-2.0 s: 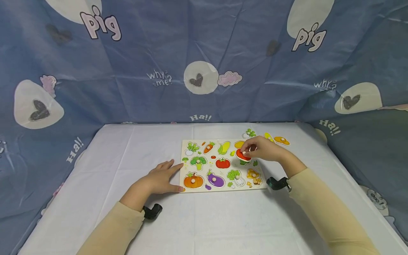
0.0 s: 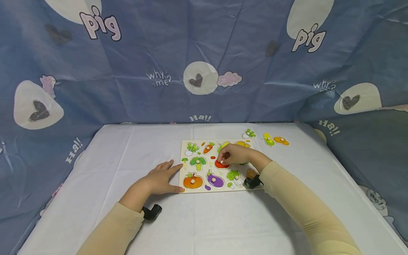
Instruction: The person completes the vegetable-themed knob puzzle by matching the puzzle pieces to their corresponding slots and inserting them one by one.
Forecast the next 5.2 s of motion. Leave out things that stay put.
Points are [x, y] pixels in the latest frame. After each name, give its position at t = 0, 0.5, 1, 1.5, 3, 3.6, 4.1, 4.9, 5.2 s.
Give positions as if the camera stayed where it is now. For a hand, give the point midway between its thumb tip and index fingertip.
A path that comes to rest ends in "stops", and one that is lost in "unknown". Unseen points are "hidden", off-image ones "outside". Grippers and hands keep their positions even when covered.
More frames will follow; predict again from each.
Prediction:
white radish puzzle piece: [248, 134] [248, 134] [248, 134] [248, 134] [248, 134] [247, 135] [248, 133] [241, 139] [235, 141]
right hand: [216, 164] [216, 163] [226, 155] [239, 142] [244, 132] [243, 134] [245, 132] [235, 138] [230, 140]

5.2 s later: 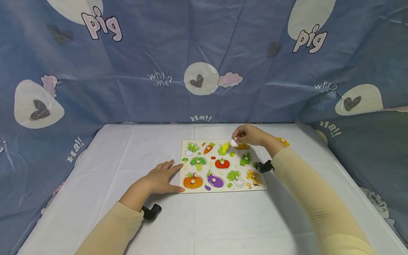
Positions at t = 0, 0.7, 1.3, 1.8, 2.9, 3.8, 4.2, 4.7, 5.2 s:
white radish puzzle piece: [235, 141] [221, 145] [206, 148] [196, 149] [189, 151] stops
right hand: [230, 140] [216, 144] [202, 148] [192, 148] [185, 150] [186, 146] [196, 143] [214, 138] [235, 136]

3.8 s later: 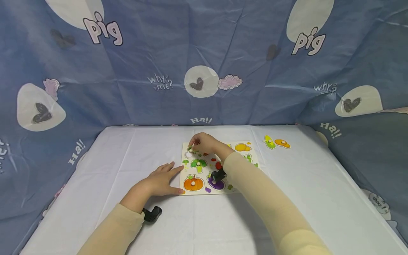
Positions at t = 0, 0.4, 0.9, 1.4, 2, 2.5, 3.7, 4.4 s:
right hand: [187, 148] [196, 145] [214, 140] [236, 138] [263, 138] [277, 139] [278, 143] [280, 141]

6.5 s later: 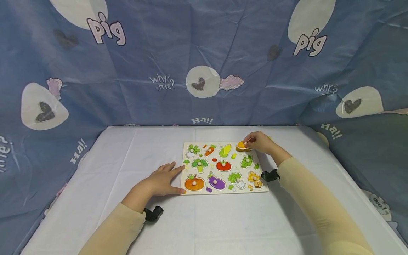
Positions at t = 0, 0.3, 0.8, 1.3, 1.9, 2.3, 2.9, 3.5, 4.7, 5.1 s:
right hand: [240, 145] [238, 146] [238, 146] [238, 147] [238, 147] [242, 145] [257, 139] [265, 140] stops

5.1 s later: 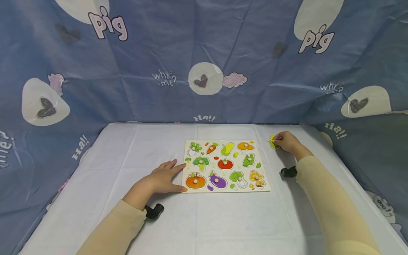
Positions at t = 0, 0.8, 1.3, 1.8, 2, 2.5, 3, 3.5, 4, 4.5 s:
yellow-green corn puzzle piece: [273, 142] [272, 142] [263, 141] [249, 143] [243, 143] [231, 147] [226, 150] stops
right hand: [270, 141] [268, 140] [259, 140] [246, 140] [240, 141] [229, 144] [223, 147] [222, 148] [222, 149] [226, 146]

